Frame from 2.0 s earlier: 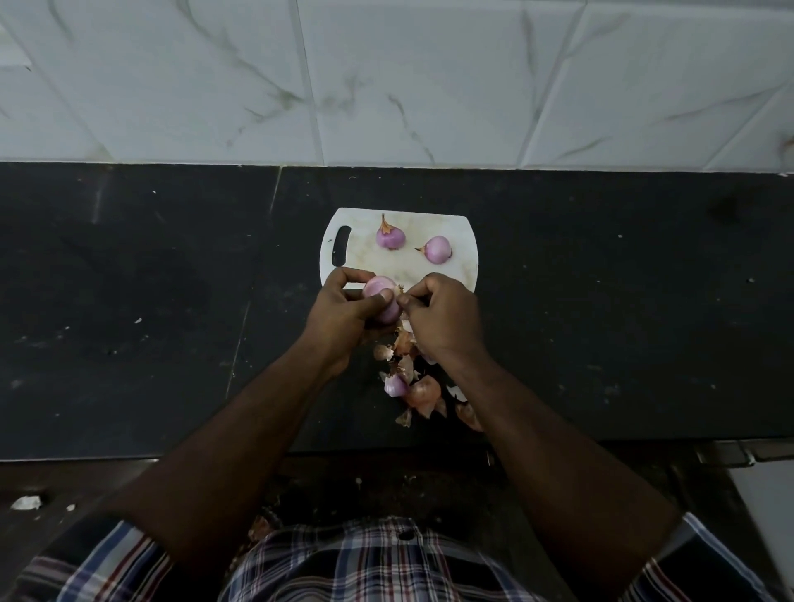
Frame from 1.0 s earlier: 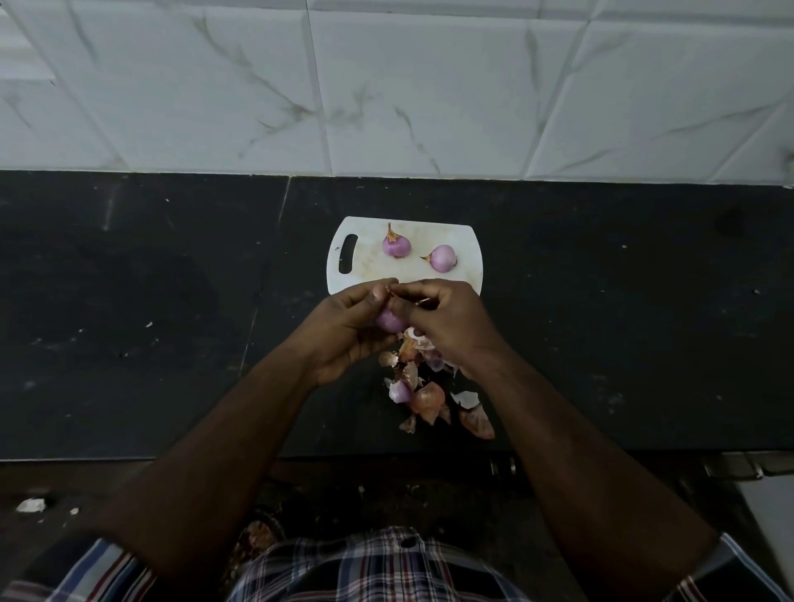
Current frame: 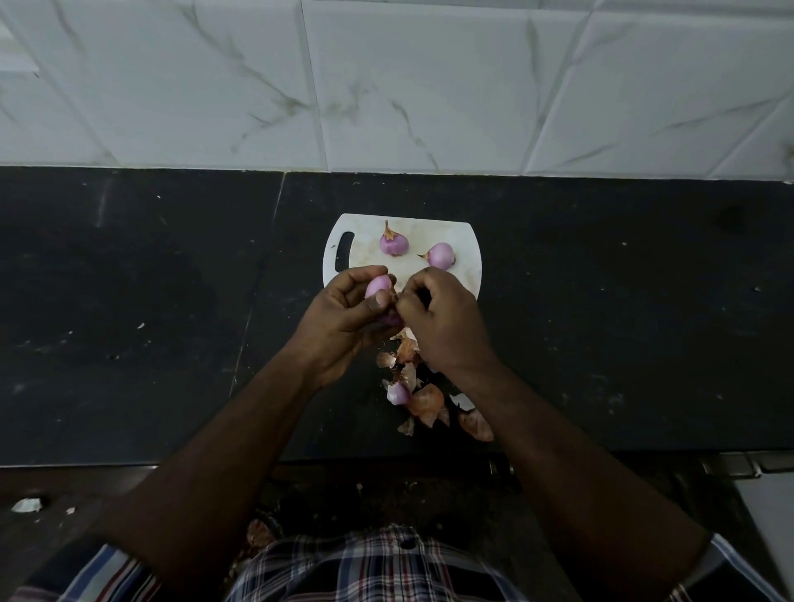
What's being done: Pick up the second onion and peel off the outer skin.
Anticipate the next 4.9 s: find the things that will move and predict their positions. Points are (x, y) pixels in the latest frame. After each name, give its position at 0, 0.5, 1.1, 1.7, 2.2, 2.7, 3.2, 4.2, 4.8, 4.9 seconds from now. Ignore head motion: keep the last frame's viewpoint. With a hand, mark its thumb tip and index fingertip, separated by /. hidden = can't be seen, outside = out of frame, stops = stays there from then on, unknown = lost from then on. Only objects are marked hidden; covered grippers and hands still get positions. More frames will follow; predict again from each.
large purple onion: (382, 299) (385, 299) (386, 298) (390, 303) (395, 308) (388, 305) (389, 308) (395, 305) (394, 297) (396, 293)
left hand: (387, 296)/(388, 275) (382, 277)/(381, 281) (389, 299)/(394, 276) (394, 306)/(396, 283) (396, 312)/(406, 285) (392, 303)/(393, 282) (393, 308)/(392, 289) (399, 302)/(392, 286) (399, 295)/(391, 280) (400, 292)/(391, 275)
right hand: (402, 292)/(408, 301) (412, 299)/(403, 301) (433, 279)/(430, 277) (414, 297)/(409, 299) (425, 293)/(429, 302) (408, 313)/(409, 294) (407, 326)/(409, 316) (417, 318)/(419, 302) (410, 317)/(418, 302) (416, 310)/(427, 292)

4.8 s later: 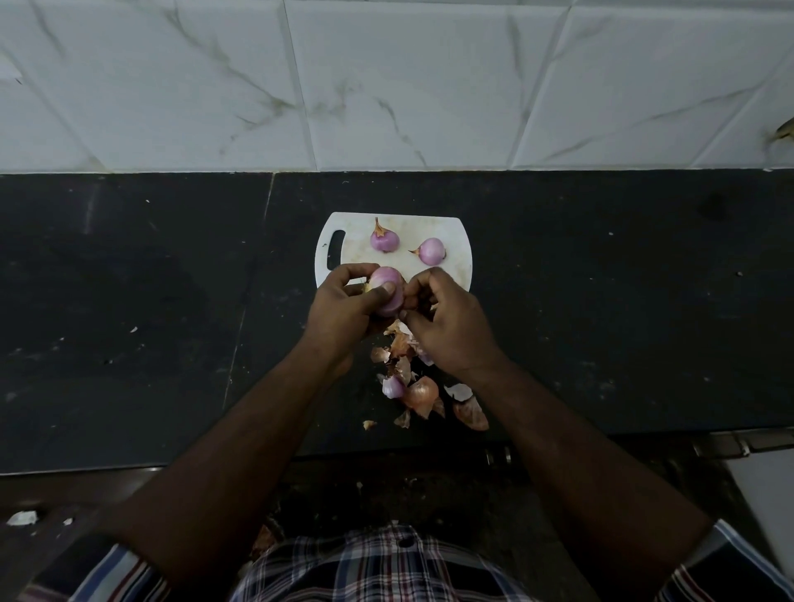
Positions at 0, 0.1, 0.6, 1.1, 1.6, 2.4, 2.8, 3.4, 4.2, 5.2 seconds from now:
large purple onion: (386, 290) (387, 286) (389, 289) (390, 292) (385, 290) (389, 290) (390, 294) (378, 292) (370, 304) (389, 316)
left hand: (390, 288)/(382, 274) (391, 285)/(382, 269) (394, 289)/(383, 273) (396, 288)/(383, 276) (389, 286)/(377, 275) (394, 286)/(378, 274) (395, 290)/(380, 278) (384, 287)/(367, 275) (362, 294)/(374, 292) (381, 284)/(403, 307)
right hand: (402, 310)/(409, 295) (408, 302)/(418, 284) (407, 305)/(411, 290) (402, 306)/(410, 297) (400, 304)/(409, 289) (416, 295)/(413, 284) (407, 297)/(409, 291) (424, 306)/(420, 299) (426, 314)/(418, 315) (436, 260)/(420, 273)

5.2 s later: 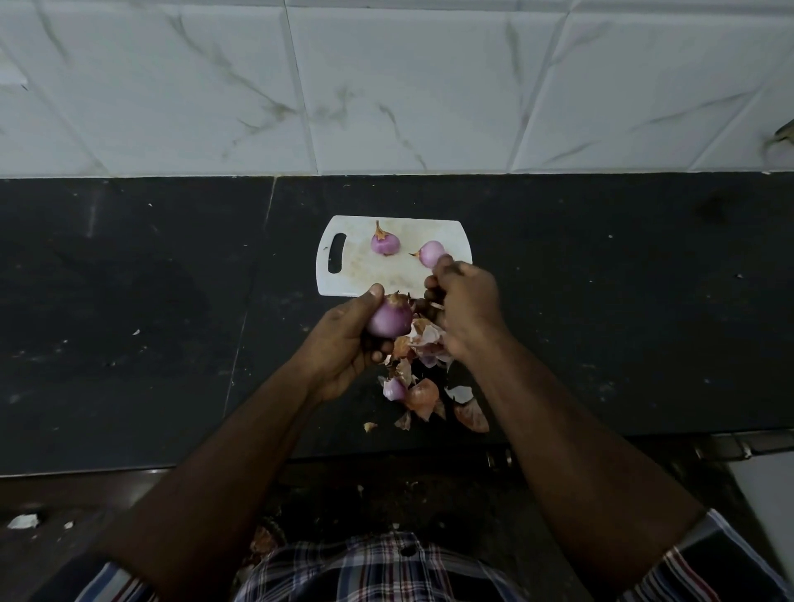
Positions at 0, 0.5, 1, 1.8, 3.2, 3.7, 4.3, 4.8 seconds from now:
large purple onion: (390, 318) (384, 315) (392, 313) (413, 291) (442, 310) (436, 313) (423, 304) (376, 311)
left hand: (382, 286)/(403, 309) (372, 281)/(401, 311) (379, 276)/(406, 308) (389, 307)/(399, 306) (398, 294)/(398, 327) (415, 300)/(415, 321) (390, 316)/(399, 309) (374, 310)/(387, 299)
right hand: (436, 262)/(421, 276) (419, 303)/(421, 299) (405, 286)/(404, 296) (430, 276)/(424, 272) (445, 273)/(424, 291) (436, 272)/(420, 293) (399, 310)/(418, 282) (408, 294)/(398, 295)

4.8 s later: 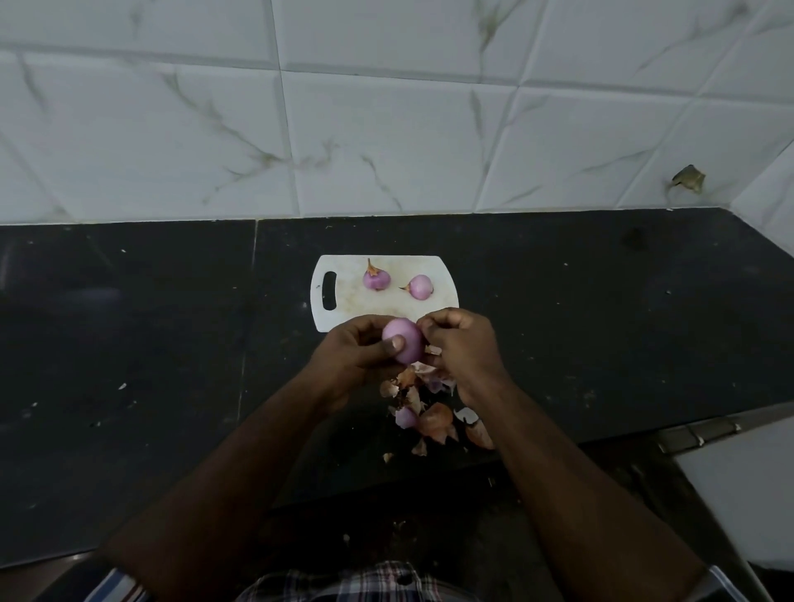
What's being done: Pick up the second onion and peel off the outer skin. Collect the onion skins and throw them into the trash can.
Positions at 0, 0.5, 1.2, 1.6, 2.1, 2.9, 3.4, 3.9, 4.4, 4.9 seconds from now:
large purple onion: (402, 340) (379, 341) (380, 337) (416, 274) (398, 292) stops
bunch of onion skins: (428, 398) (428, 398) (428, 398) (428, 398) (428, 398) (425, 382) (416, 373) (413, 374) (420, 371) (424, 359)
left hand: (400, 340)/(405, 329) (375, 349)/(380, 329) (375, 329)/(380, 327) (359, 298)/(365, 296) (375, 306)/(374, 297) (408, 353)/(407, 337) (398, 454)/(385, 360) (400, 406)/(370, 340) (412, 395)/(411, 347) (424, 375)/(435, 367)
right hand: (423, 324)/(416, 325) (417, 298)/(407, 329) (366, 358)/(373, 309) (405, 285)/(415, 259) (403, 292)/(404, 284) (417, 433)/(445, 364) (406, 453)/(422, 369) (417, 415)/(440, 350) (419, 387)/(430, 341) (411, 358)/(413, 336)

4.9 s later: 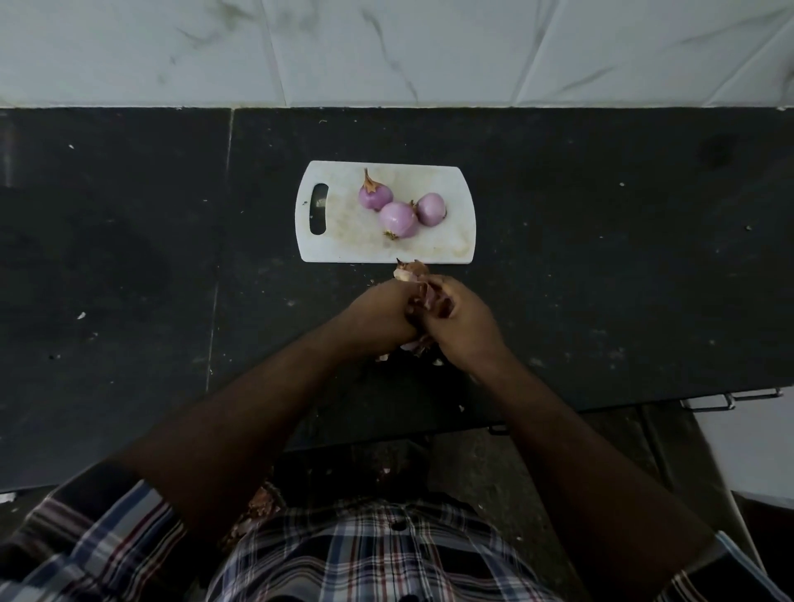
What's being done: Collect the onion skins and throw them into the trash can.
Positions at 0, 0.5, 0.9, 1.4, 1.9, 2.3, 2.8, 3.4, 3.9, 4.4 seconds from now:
bunch of onion skins: (424, 302) (427, 303) (394, 271) (375, 255) (363, 267) (336, 296) (317, 299) (311, 302) (301, 303) (292, 303)
left hand: (420, 327)/(433, 319) (393, 245)/(403, 237) (382, 247)/(401, 249) (374, 239)/(403, 229) (368, 253)/(388, 250) (334, 273)/(323, 285) (316, 272)/(308, 284) (311, 272)/(304, 282) (297, 273)/(290, 284) (287, 274)/(278, 287)
right hand: (405, 307)/(411, 278) (419, 314)/(421, 289) (385, 278)/(372, 245) (374, 260)/(372, 225) (359, 282)/(363, 239) (437, 302)/(454, 273) (399, 288)/(409, 260) (364, 345)/(407, 289) (349, 321)/(366, 279) (351, 287)/(349, 264)

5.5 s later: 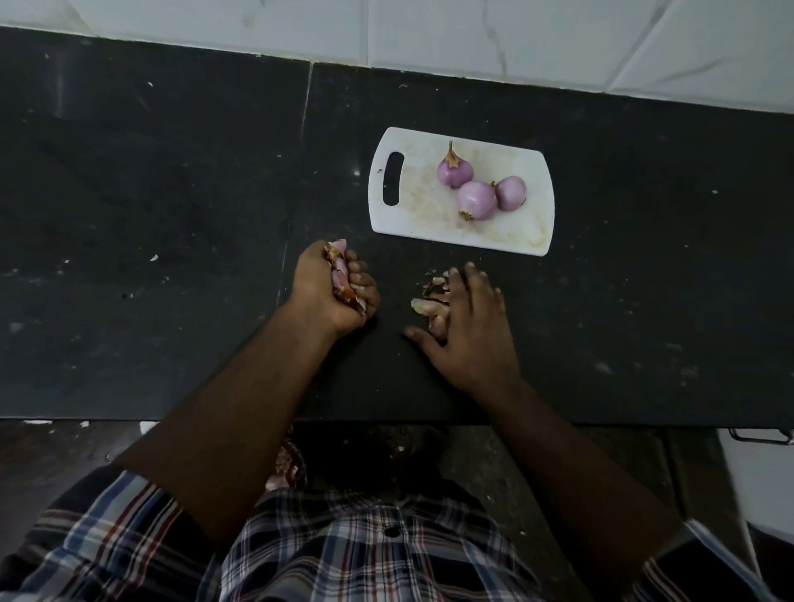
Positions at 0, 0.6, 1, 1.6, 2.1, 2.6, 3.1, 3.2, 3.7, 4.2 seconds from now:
bunch of onion skins: (344, 277) (343, 284) (353, 283) (362, 286) (373, 284) (379, 274) (372, 265) (373, 263) (337, 272) (349, 273)
left hand: (348, 249)/(347, 257) (352, 255)/(347, 265) (361, 254)/(358, 263) (370, 258)/(367, 267) (365, 254)/(383, 257) (396, 253)/(411, 248) (382, 246)/(393, 250) (379, 247)/(393, 246) (332, 250)/(342, 247) (343, 249)/(356, 245)
right hand: (412, 328)/(453, 275) (460, 299)/(479, 272) (429, 349)/(463, 282) (418, 307)/(435, 268) (457, 304)/(449, 301) (387, 262)/(384, 266) (386, 280)/(373, 272) (390, 289)/(372, 281) (394, 255)/(372, 240) (438, 296)/(436, 272)

